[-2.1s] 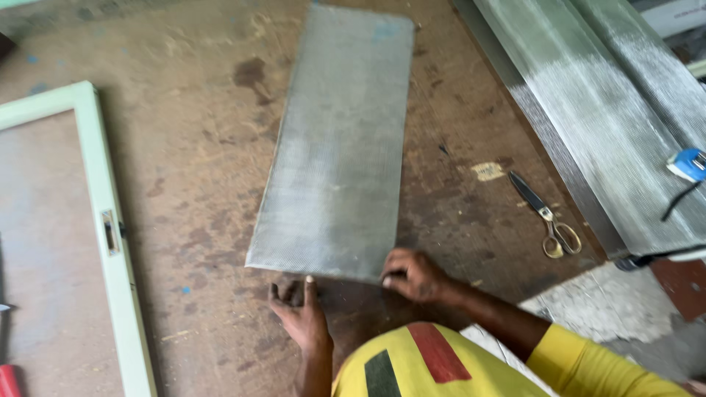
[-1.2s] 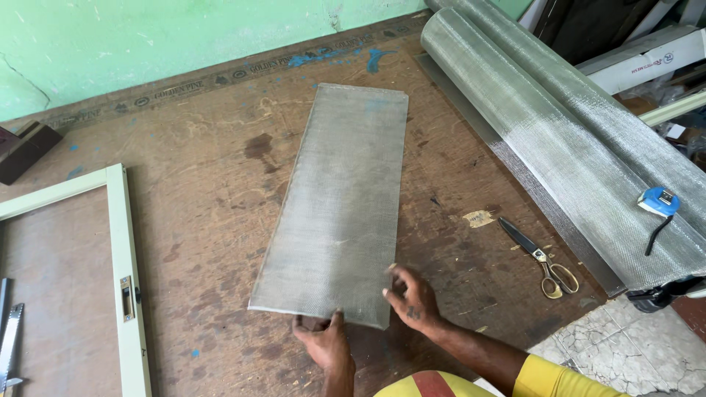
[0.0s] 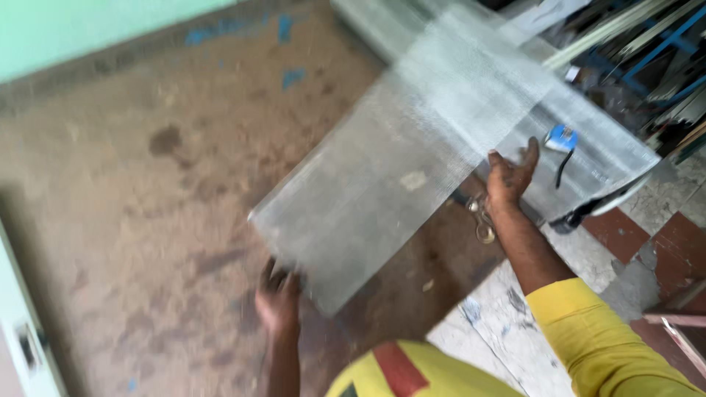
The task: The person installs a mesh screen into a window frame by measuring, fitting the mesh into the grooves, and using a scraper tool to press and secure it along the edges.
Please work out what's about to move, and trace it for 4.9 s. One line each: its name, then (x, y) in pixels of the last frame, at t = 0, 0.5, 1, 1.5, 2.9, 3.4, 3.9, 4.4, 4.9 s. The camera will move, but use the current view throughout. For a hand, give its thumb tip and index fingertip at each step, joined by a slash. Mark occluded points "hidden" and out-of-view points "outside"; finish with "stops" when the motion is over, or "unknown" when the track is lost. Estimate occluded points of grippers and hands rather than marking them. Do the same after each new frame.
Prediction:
cut rectangular wire mesh sheet: (403, 160) (388, 162) (372, 170) (369, 174) (367, 171) (362, 170) (363, 168) (366, 171) (339, 201)
left hand: (296, 273)/(274, 256) (299, 259)/(285, 240) (322, 307)/(316, 280) (314, 302)/(311, 299) (310, 300)/(308, 294) (306, 299)/(306, 294) (305, 299)/(303, 293) (309, 299)/(304, 295) (303, 307)/(304, 300)
right hand: (491, 154)/(536, 132) (349, 297)/(333, 275) (343, 287)/(330, 275) (330, 294)/(326, 286) (344, 277)/(340, 272) (358, 260)/(352, 259) (365, 245)/(362, 246) (372, 239)/(374, 239) (325, 298)/(323, 290)

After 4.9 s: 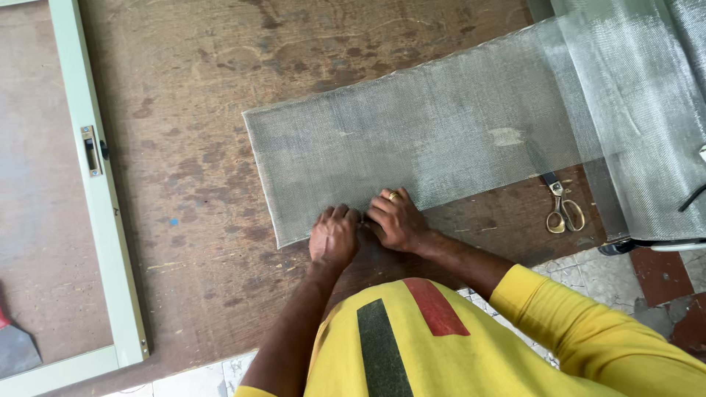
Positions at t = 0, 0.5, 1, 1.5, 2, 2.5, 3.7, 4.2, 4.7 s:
cut rectangular wire mesh sheet: (425, 135) (416, 138) (419, 141) (413, 142) (405, 143) (403, 144) (400, 142) (350, 158) (351, 152)
left hand: (350, 226)/(352, 220) (347, 229)/(344, 224) (345, 228)/(346, 224) (340, 228)/(343, 223) (339, 225)/(341, 222) (336, 226)/(339, 223) (336, 227)/(336, 226) (350, 228)/(348, 224) (347, 226)/(348, 223)
right hand: (374, 225)/(376, 217) (375, 219)/(373, 214) (385, 217)/(386, 214) (396, 215)/(397, 210) (407, 212)/(406, 207) (415, 211)/(415, 205) (442, 194)/(442, 192) (377, 222)/(378, 216) (389, 215)/(388, 212)

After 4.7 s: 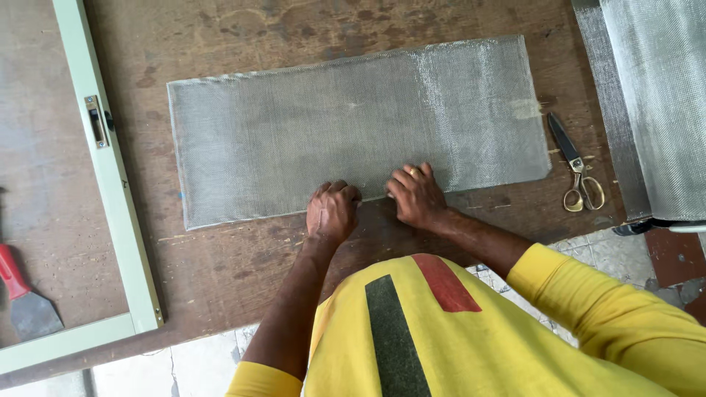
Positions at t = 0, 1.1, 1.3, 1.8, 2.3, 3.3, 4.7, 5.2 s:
cut rectangular wire mesh sheet: (359, 129) (348, 135) (350, 137) (348, 137) (346, 139) (343, 135) (336, 132) (331, 131)
left hand: (354, 204)/(354, 201) (351, 205)/(352, 202) (350, 202)/(351, 200) (348, 205)/(350, 204) (350, 204)/(348, 201) (343, 201)/(341, 196) (321, 201)/(321, 198) (318, 202)/(319, 199)
right hand: (396, 194)/(395, 191) (419, 196)/(422, 191) (423, 186)/(423, 185) (433, 189)/(434, 187) (445, 194)/(446, 188) (461, 186)/(461, 183) (466, 191)/(464, 186) (476, 191)/(473, 184)

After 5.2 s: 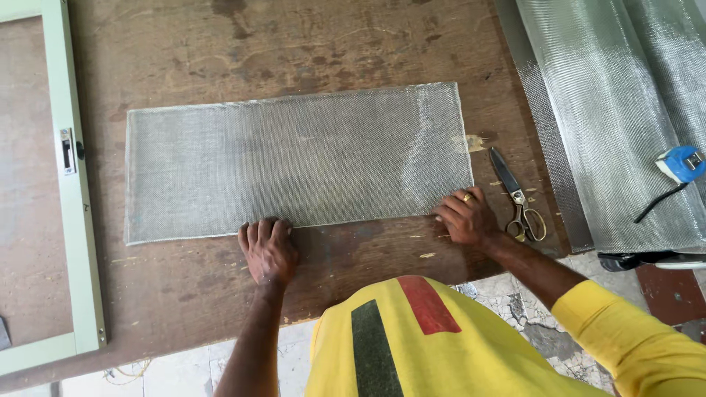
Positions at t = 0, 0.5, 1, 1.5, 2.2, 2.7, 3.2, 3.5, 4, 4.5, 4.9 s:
cut rectangular wire mesh sheet: (298, 161) (298, 161) (291, 161) (290, 160) (283, 155) (301, 137) (283, 103) (304, 95) (397, 85) (407, 80) (411, 86)
pale green window frame: (29, 176) (29, 176) (29, 176) (29, 176) (29, 176) (29, 176) (29, 176) (29, 176) (29, 176) outside outside
left hand: (285, 229)/(285, 226) (285, 229)/(285, 226) (284, 229)/(283, 225) (283, 229)/(284, 224) (281, 221)/(282, 223) (278, 204)/(271, 192) (381, 245)/(368, 226) (362, 234)/(365, 216) (197, 292)/(168, 292) (26, 351)/(1, 387) (6, 356)/outside
right hand: (438, 218)/(436, 210) (452, 216)/(447, 212) (460, 213)/(458, 207) (466, 212)/(464, 202) (479, 206)/(478, 197) (471, 225)/(469, 215) (398, 219)/(390, 208) (388, 224)/(393, 212) (387, 225)/(383, 219) (398, 214)/(395, 207) (404, 210)/(402, 203)

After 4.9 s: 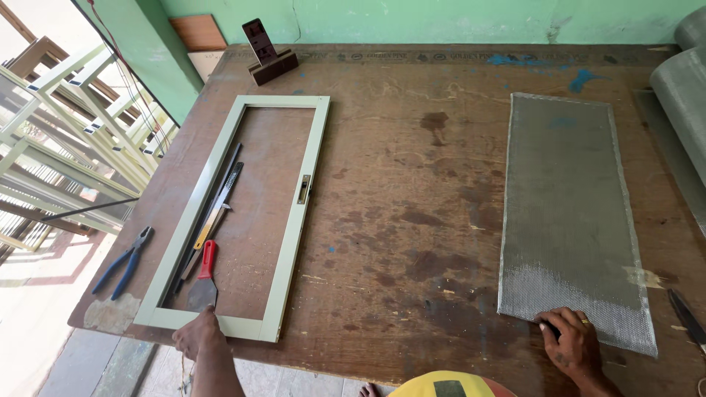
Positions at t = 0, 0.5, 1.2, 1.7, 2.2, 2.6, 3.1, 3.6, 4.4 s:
cut rectangular wire mesh sheet: (568, 210) (568, 210) (579, 193) (465, 163) (479, 169) (430, 198) (433, 209) (446, 218) (437, 211)
pale green window frame: (252, 204) (225, 185) (370, 210) (427, 220) (473, 191) (428, 208) (436, 213) (449, 213) (441, 209)
left hand: (213, 306)/(184, 339) (192, 296)/(151, 309) (385, 348)/(397, 329) (447, 374)/(453, 349) (475, 340)/(474, 320) (446, 304)/(450, 291) (447, 311)/(448, 309) (449, 348)/(446, 315) (446, 359)/(443, 321)
right hand: (541, 323)/(540, 316) (543, 325)/(539, 316) (549, 274)/(550, 273) (443, 233)/(443, 230) (433, 257)/(430, 242) (502, 290)/(476, 284) (473, 301)/(464, 297) (470, 313)/(467, 309) (458, 331)/(463, 318)

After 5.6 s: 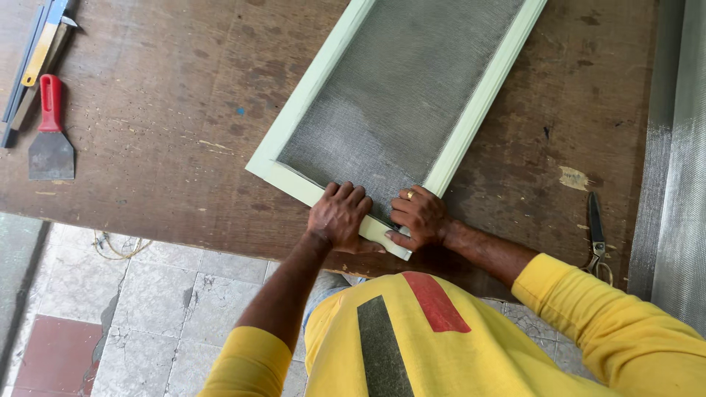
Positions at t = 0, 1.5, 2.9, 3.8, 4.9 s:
cut rectangular wire mesh sheet: (399, 88) (375, 111) (393, 107) (395, 109) (402, 104)
pale green window frame: (399, 88) (376, 113) (392, 109) (395, 111) (401, 106)
red-handled scraper: (51, 130) (18, 193) (517, 164) (440, 166) (441, 176)
left hand: (381, 252)/(359, 206) (373, 273)/(373, 253) (410, 247)/(380, 213) (413, 249)/(389, 181) (407, 251)/(389, 179)
right hand: (386, 235)/(403, 221) (158, 174)/(156, 167) (519, 165)/(511, 167) (420, 171)/(415, 187) (422, 170)/(418, 179)

